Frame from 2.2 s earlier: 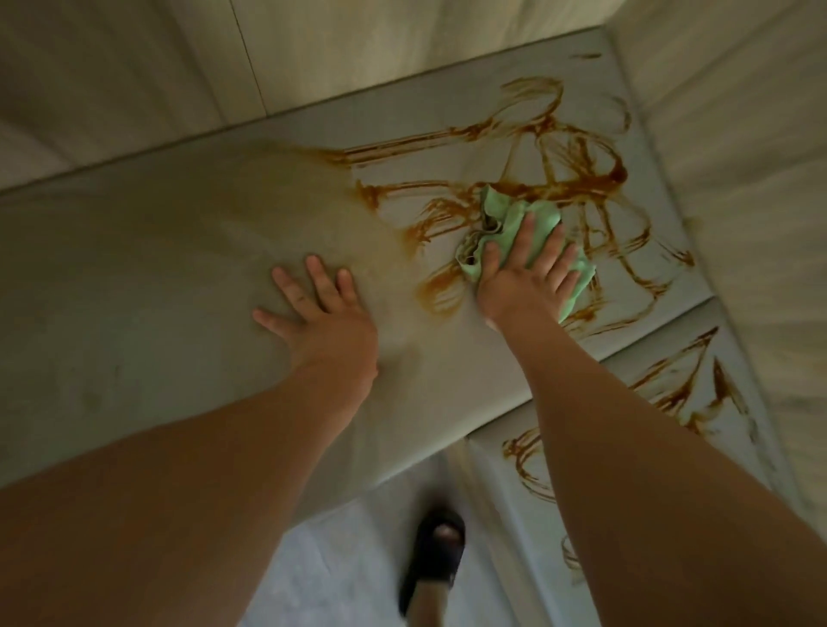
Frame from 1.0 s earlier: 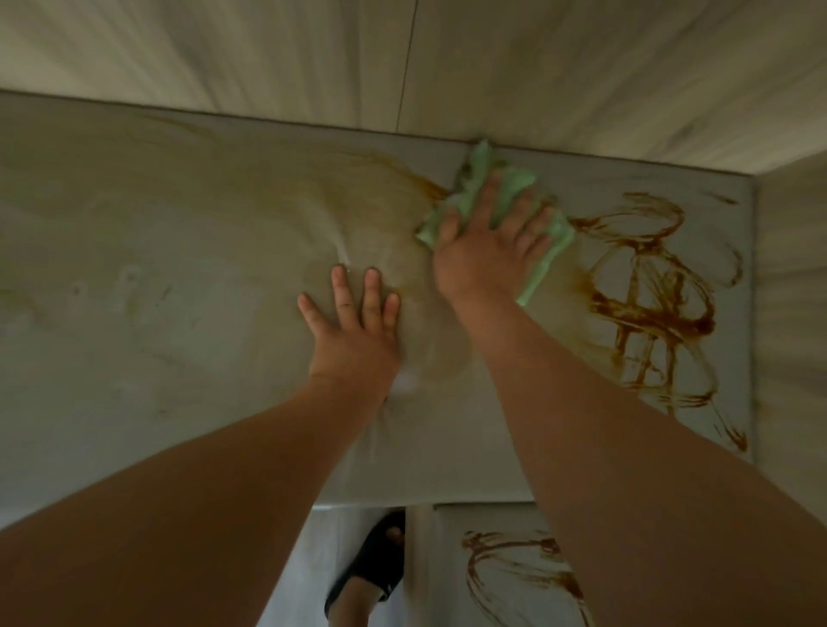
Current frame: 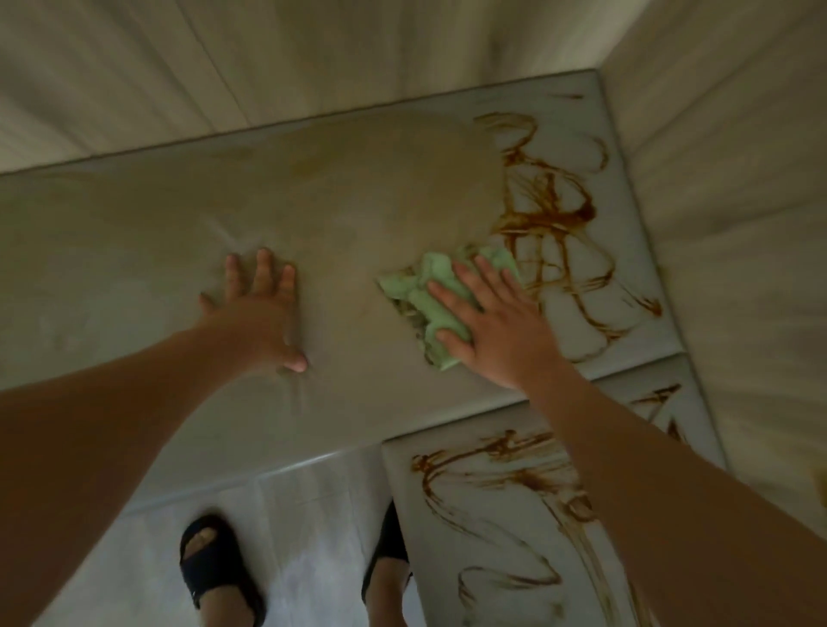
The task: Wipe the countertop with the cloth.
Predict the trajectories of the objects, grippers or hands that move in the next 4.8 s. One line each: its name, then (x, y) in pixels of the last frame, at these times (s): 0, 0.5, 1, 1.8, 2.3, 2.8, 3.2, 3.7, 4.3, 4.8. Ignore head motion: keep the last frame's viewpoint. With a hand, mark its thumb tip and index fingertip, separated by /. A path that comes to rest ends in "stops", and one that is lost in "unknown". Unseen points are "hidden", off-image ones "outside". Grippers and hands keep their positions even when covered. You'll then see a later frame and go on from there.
green cloth: (446, 300) (520, 323) (614, 296) (563, 144) (465, 129) (501, 201) (487, 259) (465, 341) (77, 473) outside
left hand: (305, 362)/(285, 261) (437, 315)/(422, 271) (439, 298)/(415, 200) (442, 295)/(405, 205) (440, 295)/(404, 206) (441, 296)/(406, 204) (442, 293)/(412, 201) (284, 337)/(270, 347) outside unknown
right hand: (444, 328)/(439, 278) (507, 360)/(505, 309) (585, 309)/(621, 281) (561, 146)/(600, 116) (451, 138)/(468, 95) (496, 219)/(499, 175) (477, 283)/(481, 238) (434, 347)/(492, 325) (66, 446)/(76, 450) outside

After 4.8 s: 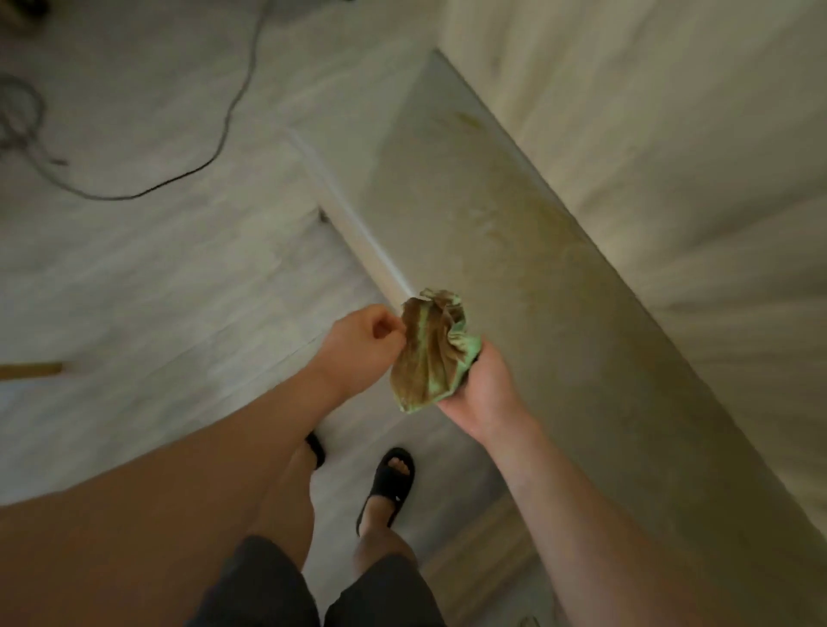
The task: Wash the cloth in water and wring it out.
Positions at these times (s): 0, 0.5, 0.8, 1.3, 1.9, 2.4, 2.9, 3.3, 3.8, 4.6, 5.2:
green cloth: (433, 349) (46, 436) outside outside outside outside outside outside outside outside outside
left hand: (402, 333)/(406, 337) outside/(20, 429) outside outside outside outside outside outside outside outside outside
right hand: (451, 337)/(420, 323) (67, 405)/(30, 423) outside outside outside outside outside outside outside outside outside

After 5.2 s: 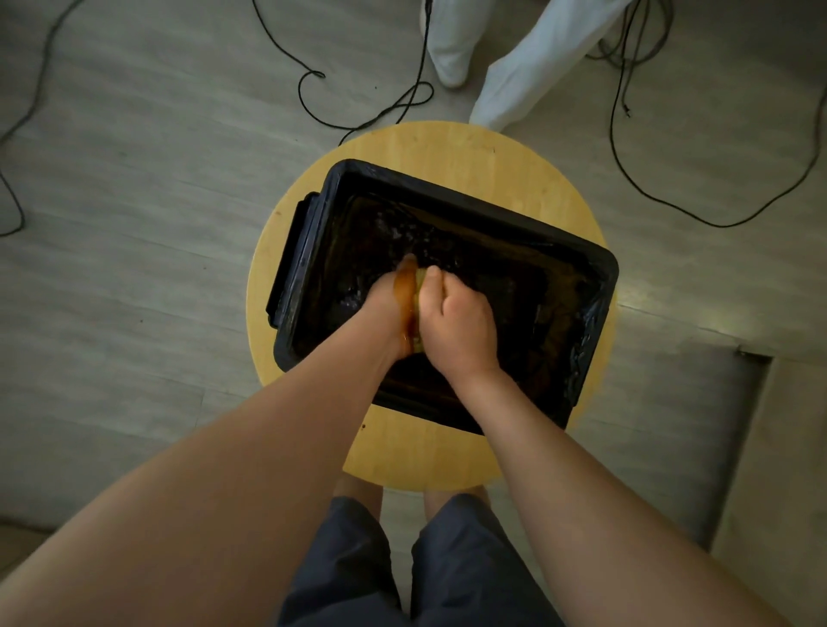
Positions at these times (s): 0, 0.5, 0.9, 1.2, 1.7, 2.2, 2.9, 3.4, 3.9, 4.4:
green cloth: (417, 310) (429, 298) (430, 303) (412, 293) (424, 308) (424, 280) (412, 291) (419, 304) (414, 280) (427, 303)
left hand: (418, 259)/(436, 279) (410, 310)/(393, 269) (420, 274)/(410, 280) (407, 274)/(430, 302) (398, 260)/(403, 281) (405, 285)/(415, 290) (416, 267)/(439, 290) (421, 295)/(441, 288) (420, 271)/(433, 286) (426, 287)/(442, 284)
right hand: (435, 267)/(423, 308) (488, 262)/(496, 279) (456, 278)/(456, 287) (404, 280)/(406, 322) (471, 276)/(487, 279) (407, 287)/(403, 326) (419, 292)/(403, 312) (442, 268)/(438, 302) (413, 280)/(398, 296) (459, 264)/(449, 290)

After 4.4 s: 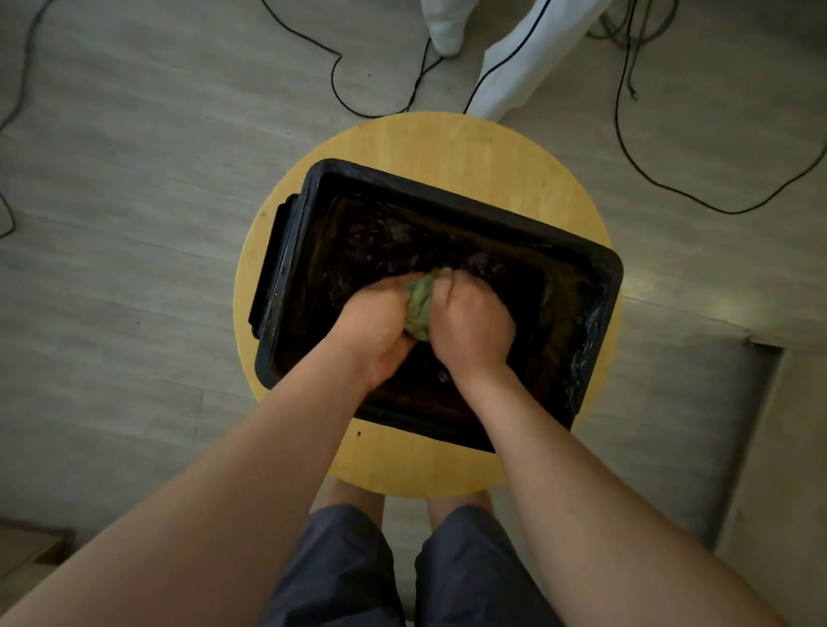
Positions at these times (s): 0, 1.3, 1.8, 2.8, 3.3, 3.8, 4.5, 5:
green cloth: (420, 308) (396, 295) (413, 310) (418, 310) (398, 299) (413, 311) (403, 295) (423, 314)
left hand: (418, 292)/(436, 287) (396, 269)/(414, 288) (404, 249)/(423, 282) (406, 307)/(429, 292) (392, 279)/(414, 298) (397, 305)/(412, 291) (394, 285)/(410, 277) (394, 302)/(398, 284)
right hand: (453, 267)/(444, 293) (394, 282)/(386, 314) (451, 257)/(440, 293) (452, 266)/(445, 292) (387, 286)/(388, 324) (450, 270)/(443, 304) (374, 305)/(389, 357) (472, 278)/(498, 278)

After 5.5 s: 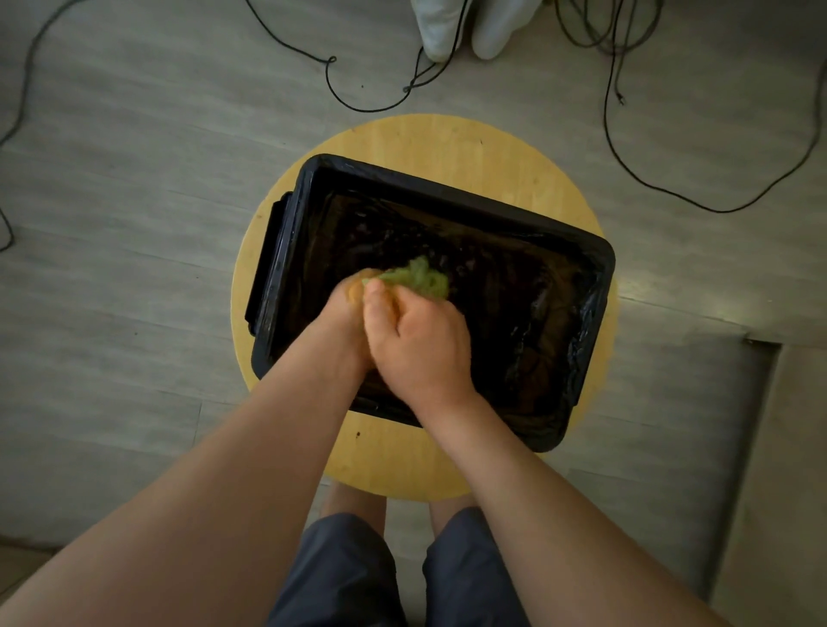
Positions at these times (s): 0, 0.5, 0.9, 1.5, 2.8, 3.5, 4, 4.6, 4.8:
green cloth: (411, 284) (432, 299) (443, 310) (435, 310) (457, 303) (449, 308) (452, 312) (449, 330) (448, 335)
left hand: (393, 296)/(400, 299) (387, 323)/(390, 265) (422, 318)/(426, 296) (427, 315)/(413, 268) (440, 342)/(443, 241) (433, 328)/(425, 335) (434, 348)/(467, 261) (424, 324)/(441, 278) (427, 335)/(420, 338)
right hand: (379, 280)/(378, 328) (466, 283)/(476, 282) (454, 242)/(423, 273) (452, 265)/(431, 281) (447, 343)/(435, 335) (458, 301)/(457, 297) (455, 359)/(456, 337) (436, 388)/(455, 368) (456, 343)/(466, 347)

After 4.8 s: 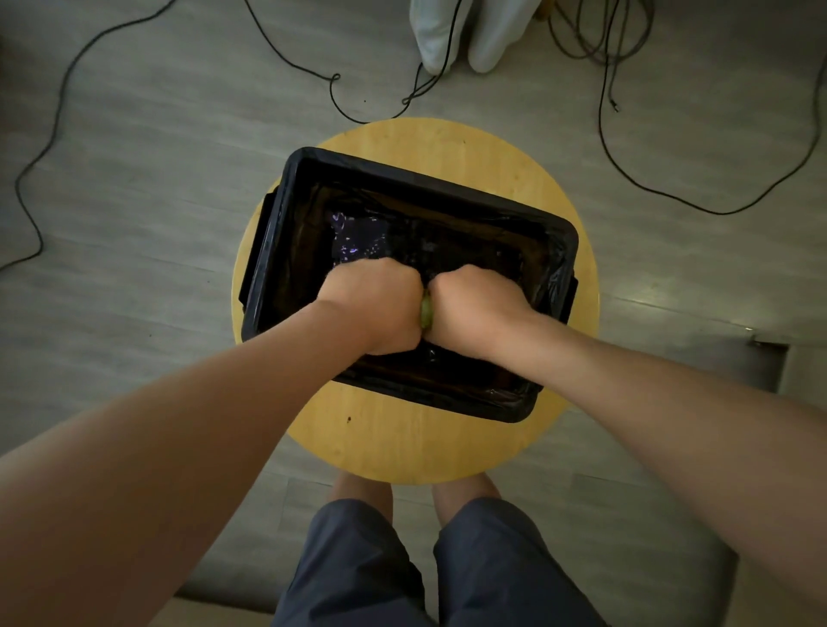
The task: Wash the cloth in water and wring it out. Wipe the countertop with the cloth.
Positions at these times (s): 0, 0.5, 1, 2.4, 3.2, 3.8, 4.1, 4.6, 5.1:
green cloth: (425, 313) (432, 312) (437, 309) (423, 294) (407, 288) (432, 283) (410, 315) (534, 306) outside
left hand: (405, 312)/(398, 315) (425, 334)/(425, 274) (410, 337)/(449, 263) (409, 302)/(420, 254) (403, 298)/(387, 303) (426, 340)/(424, 311) (414, 354)/(404, 322) (513, 345)/(513, 258) outside
right hand: (433, 321)/(442, 324) (430, 343)/(443, 338) (428, 357)/(434, 342) (407, 340)/(435, 324) (422, 274)/(423, 273) (457, 256)/(471, 261) (454, 272)/(469, 272) (526, 339)/(533, 306) outside

